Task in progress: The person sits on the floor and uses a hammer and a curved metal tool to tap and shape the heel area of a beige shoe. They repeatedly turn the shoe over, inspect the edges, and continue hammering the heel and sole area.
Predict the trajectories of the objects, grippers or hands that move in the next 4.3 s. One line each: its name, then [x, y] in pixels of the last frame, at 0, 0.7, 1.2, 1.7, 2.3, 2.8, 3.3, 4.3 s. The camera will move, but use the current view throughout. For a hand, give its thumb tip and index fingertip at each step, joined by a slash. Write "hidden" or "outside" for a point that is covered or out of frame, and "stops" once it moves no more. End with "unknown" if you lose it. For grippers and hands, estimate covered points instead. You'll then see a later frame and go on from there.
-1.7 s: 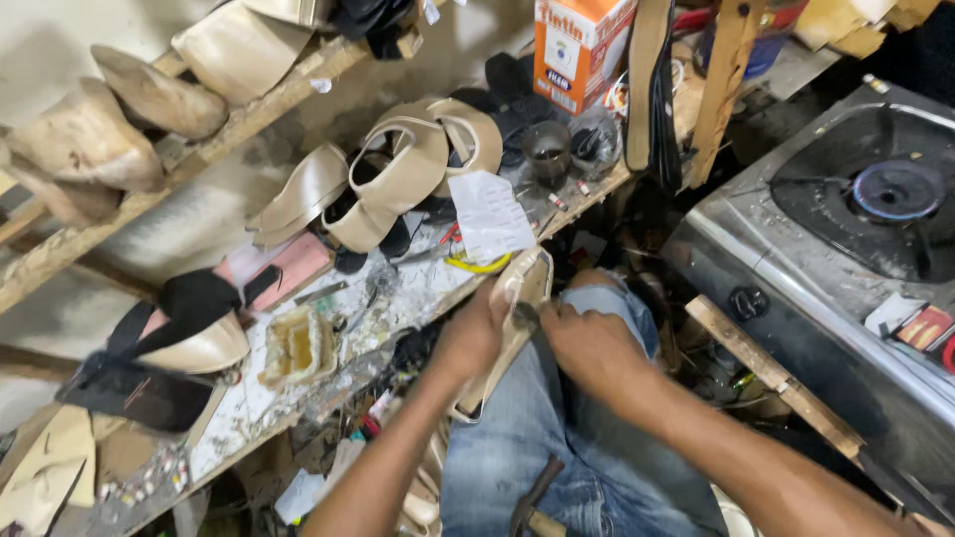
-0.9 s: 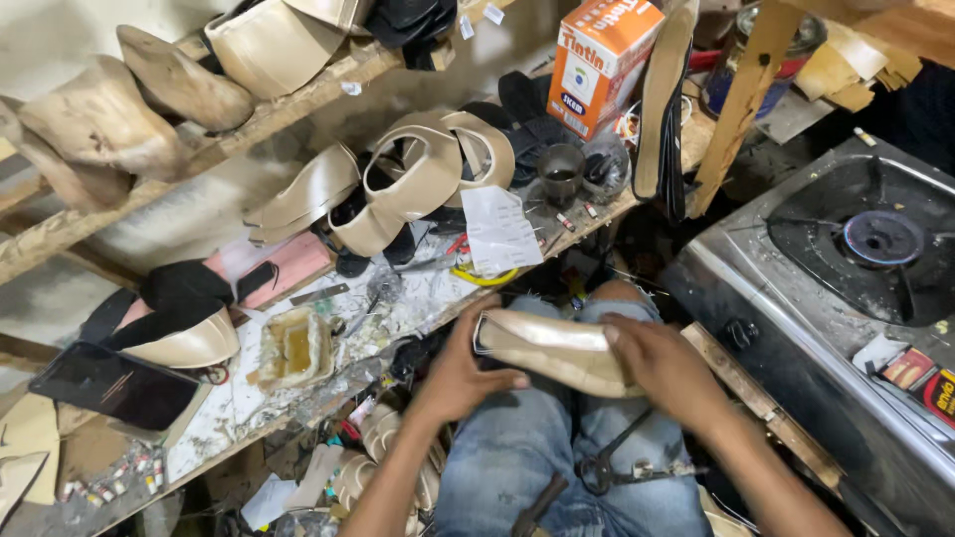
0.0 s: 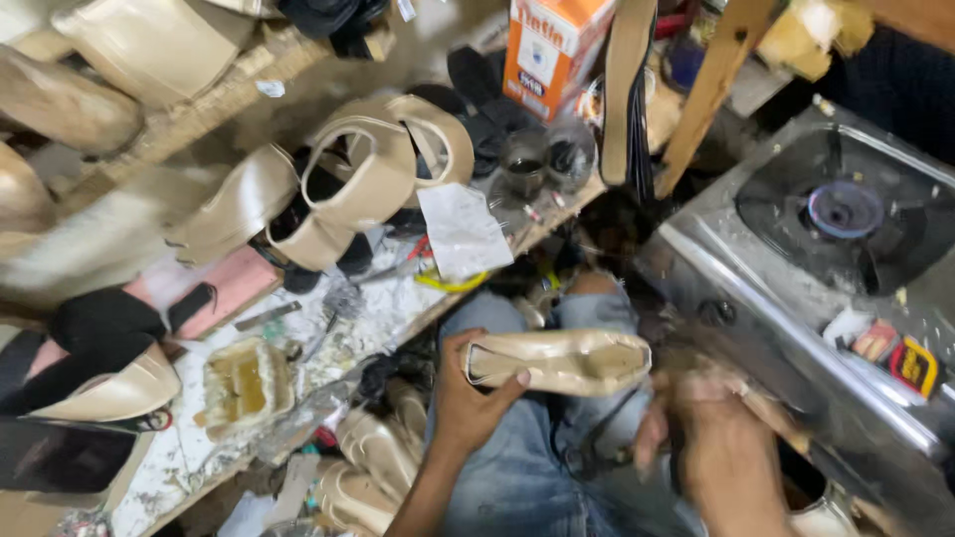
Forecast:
beige shoe on a last: [558, 362] [546, 353] [556, 352] [562, 343] [565, 356] [559, 353] [737, 320] [539, 351]
hammer: [695, 382] [644, 361] [588, 363] [580, 363] [629, 369] [518, 471] stops
left hand: [526, 373]/[479, 331] [519, 364]/[475, 323] [528, 361]/[483, 320] [529, 358]/[486, 308] [536, 379]/[491, 320] [473, 335]/[499, 303] [567, 334]/[573, 301] [532, 383]/[501, 305]
right hand: [665, 371]/[629, 411] [662, 375]/[632, 408] [609, 385]/[600, 411] [610, 392]/[597, 417] [628, 404]/[612, 435] [645, 370]/[638, 338] [762, 342]/[700, 325] [547, 387]/[545, 312]

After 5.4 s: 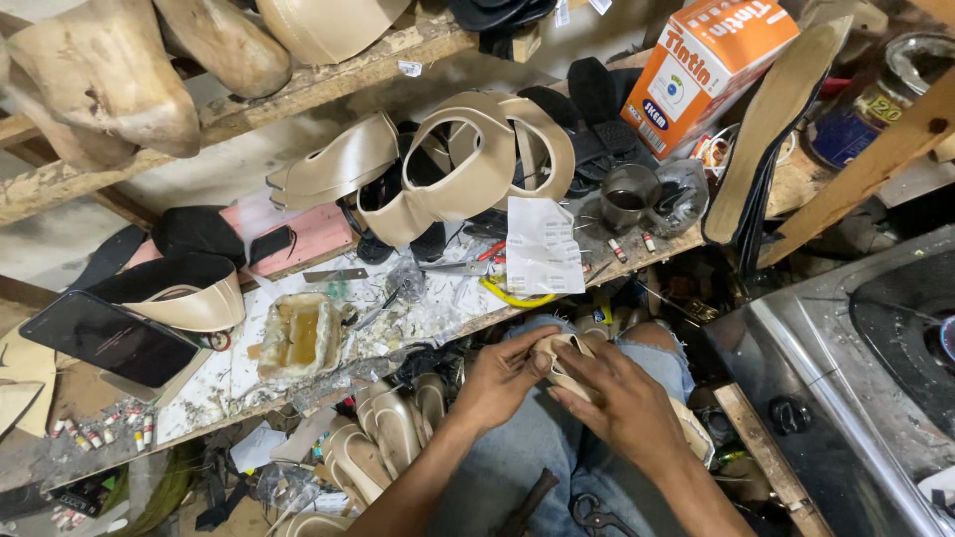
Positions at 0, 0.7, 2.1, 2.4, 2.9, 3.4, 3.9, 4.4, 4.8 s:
beige shoe on a last: [597, 383] [603, 390] [604, 397] [604, 400] [603, 398] [604, 391] [591, 394] [562, 487] [568, 493]
left hand: [548, 358]/[556, 330] [543, 358]/[542, 333] [548, 373]/[541, 334] [541, 355]/[539, 331] [553, 372]/[548, 332] [557, 367]/[558, 326] [549, 329]/[583, 329] [562, 358]/[585, 384] [578, 369]/[592, 399]
right hand: [558, 402]/[562, 352] [552, 402]/[584, 333] [572, 360]/[571, 340] [570, 364]/[568, 344] [565, 367]/[567, 343] [568, 387]/[575, 341] [580, 441]/[608, 354] [605, 416]/[597, 416] [598, 451]/[596, 433]

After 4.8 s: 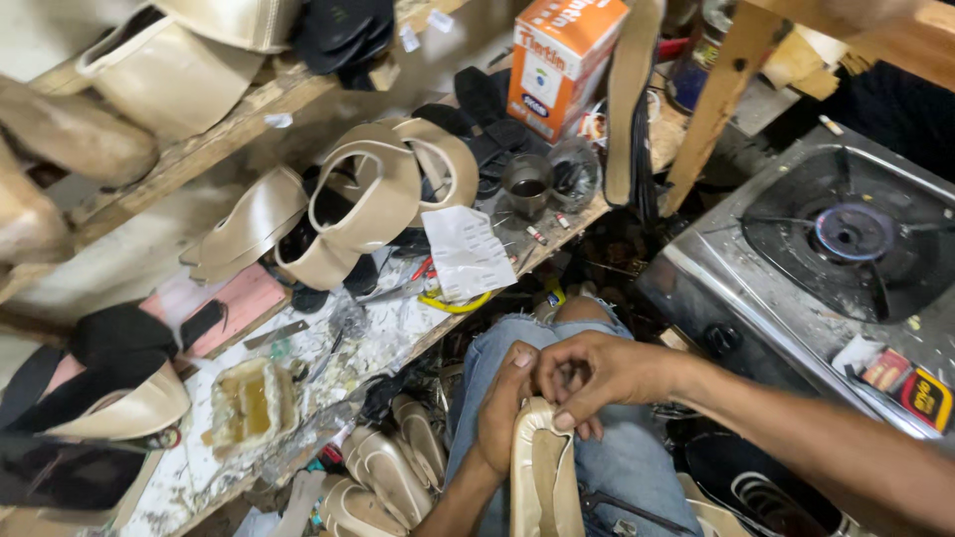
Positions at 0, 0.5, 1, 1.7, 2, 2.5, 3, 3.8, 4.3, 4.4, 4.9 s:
left hand: [523, 352]/[544, 376] [521, 355]/[538, 375] [519, 359]/[534, 377] [525, 364]/[543, 379] [523, 364]/[541, 378] [496, 372]/[519, 386] [520, 366]/[542, 382] [512, 367]/[535, 381] [501, 361]/[527, 373] [501, 358]/[528, 373] [497, 346]/[523, 364]
right hand: [558, 421]/[555, 406] [559, 423]/[557, 411] [563, 428]/[557, 411] [572, 448]/[573, 425] [567, 431]/[568, 421] [540, 429]/[545, 411] [578, 445]/[566, 421] [565, 460]/[556, 415] [572, 440]/[557, 409] [568, 436]/[556, 408] [557, 414]/[548, 389]

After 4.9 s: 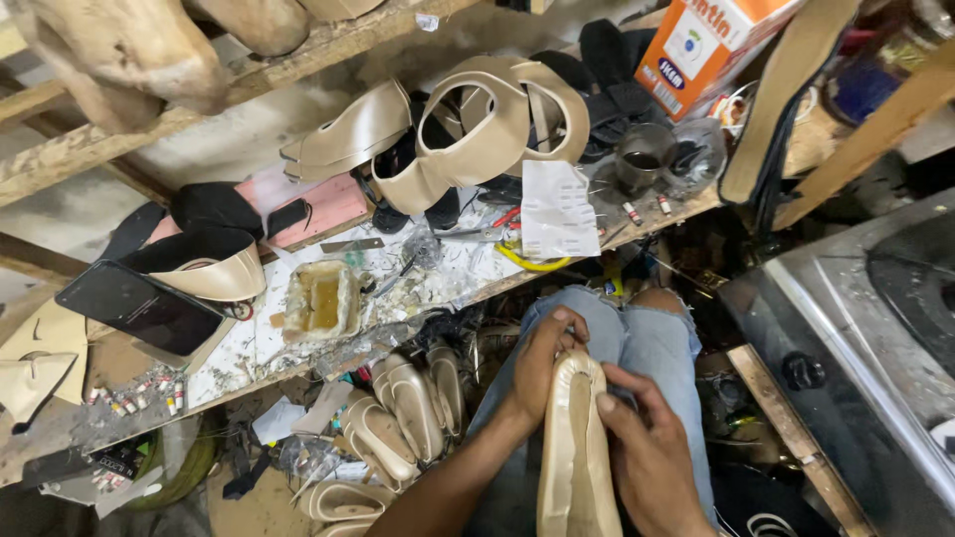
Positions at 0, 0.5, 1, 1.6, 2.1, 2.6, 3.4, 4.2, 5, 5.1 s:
beige shoe on a last: [576, 447] [651, 365] [668, 362] [640, 353] [668, 363] [675, 362] [663, 378] [643, 372] [605, 334] [621, 329]
hammer: hidden [622, 525] [598, 494] [689, 326] [654, 347] [664, 357] [806, 435] [767, 423] hidden hidden
left hand: [561, 314]/[582, 339] [634, 391]/[603, 318] [617, 366]/[605, 308] [618, 374]/[605, 309] [613, 377]/[603, 318] [607, 378]/[609, 318] [631, 408]/[640, 323] [640, 415]/[642, 345] [530, 294]/[628, 294] [527, 276]/[642, 285]
right hand: [607, 395]/[601, 370] [632, 403]/[650, 328] [609, 512]/[616, 489] [651, 366]/[662, 378] [661, 344]/[660, 348] [653, 384]/[655, 377] [780, 447]/[762, 438] [763, 418]/[719, 450] [601, 408]/[658, 348] [614, 411]/[663, 351]

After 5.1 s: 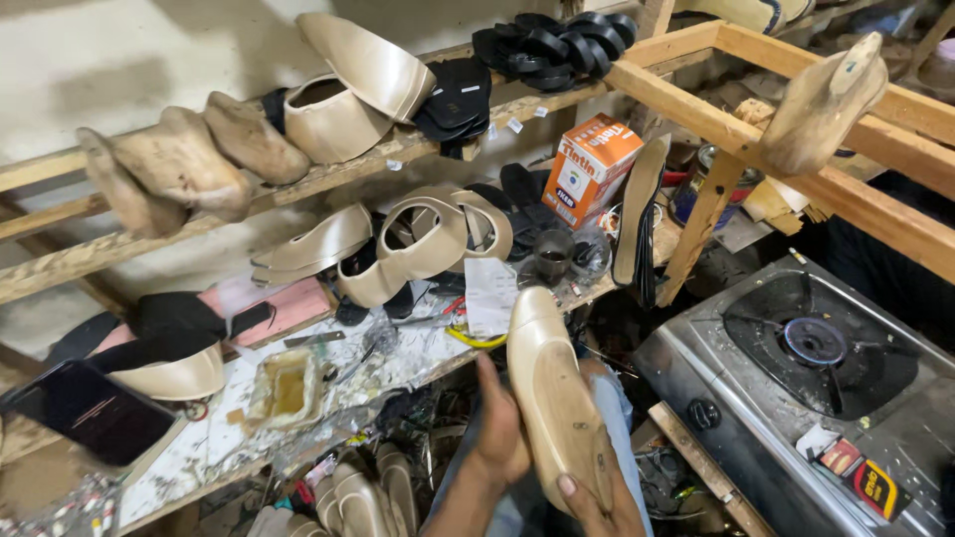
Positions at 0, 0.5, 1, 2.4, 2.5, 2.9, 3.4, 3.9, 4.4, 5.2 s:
beige shoe on a last: [558, 400] [516, 365] [478, 389] [435, 361] [461, 353] [535, 331] [575, 401] [522, 405] stops
metal pincers: hidden hidden [579, 528] [548, 463] [553, 498] [567, 508] [586, 520] hidden hidden hidden
red and yellow scissors: [463, 327] [463, 327] [463, 327] [463, 327] [463, 327] [463, 327] [463, 327] [463, 327] [463, 327] [496, 354]
white paper slip: [489, 295] [489, 295] [489, 295] [489, 295] [489, 295] [489, 295] [489, 295] [489, 295] [439, 276] [395, 228]
beige shoe upper with black lining: [422, 236] [422, 236] [422, 236] [422, 236] [422, 236] [422, 236] [422, 236] [422, 236] [418, 233] [397, 209]
left hand: [475, 357]/[567, 356] [482, 310]/[529, 308] [473, 330]/[517, 348] [398, 353]/[418, 345] [433, 345]/[452, 340] [587, 373]/[593, 364] [543, 511]/[554, 442] [463, 395]/[464, 382] [464, 313]/[414, 273] [457, 246]/[453, 249]
right hand: [562, 476]/[595, 417] [554, 479]/[568, 432] [560, 501]/[566, 472] [551, 479]/[549, 477] [559, 502]/[550, 506] [572, 531]/[558, 506] [635, 466]/[629, 399] [521, 344]/[529, 312] [467, 331]/[459, 287] [513, 365]/[519, 360]

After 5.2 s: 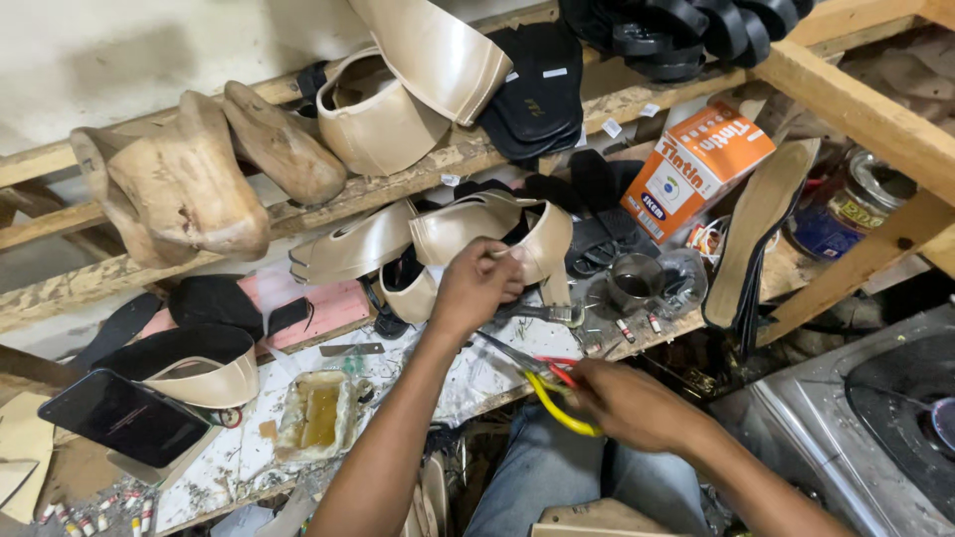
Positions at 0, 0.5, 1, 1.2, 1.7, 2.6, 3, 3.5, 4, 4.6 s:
red and yellow scissors: [549, 382] [583, 278] [540, 250] [544, 250] [579, 296] [656, 396] [659, 435] [719, 447] [699, 458] [696, 461]
beige shoe upper with black lining: [537, 242] [537, 219] [510, 225] [510, 224] [535, 241] stops
beige leather strip: hidden hidden hidden hidden [555, 282] [520, 362] [531, 349] [545, 331] stops
left hand: [516, 252]/[510, 251] [531, 225]/[506, 218] [516, 230]/[486, 235] [508, 228]/[481, 237] [534, 320]/[517, 288] [507, 394]/[504, 381] [537, 355]/[522, 308] [363, 307]/[380, 276] [373, 311]/[375, 276] [320, 336]/[326, 318]
right hand: [569, 399]/[575, 390] [563, 300]/[580, 281] [546, 278]/[571, 256] [533, 273]/[555, 260] [548, 315]/[560, 295] [639, 418]/[651, 396] [659, 429]/[669, 409] [678, 434]/[690, 420] [669, 442]/[684, 427] [662, 452]/[679, 433]

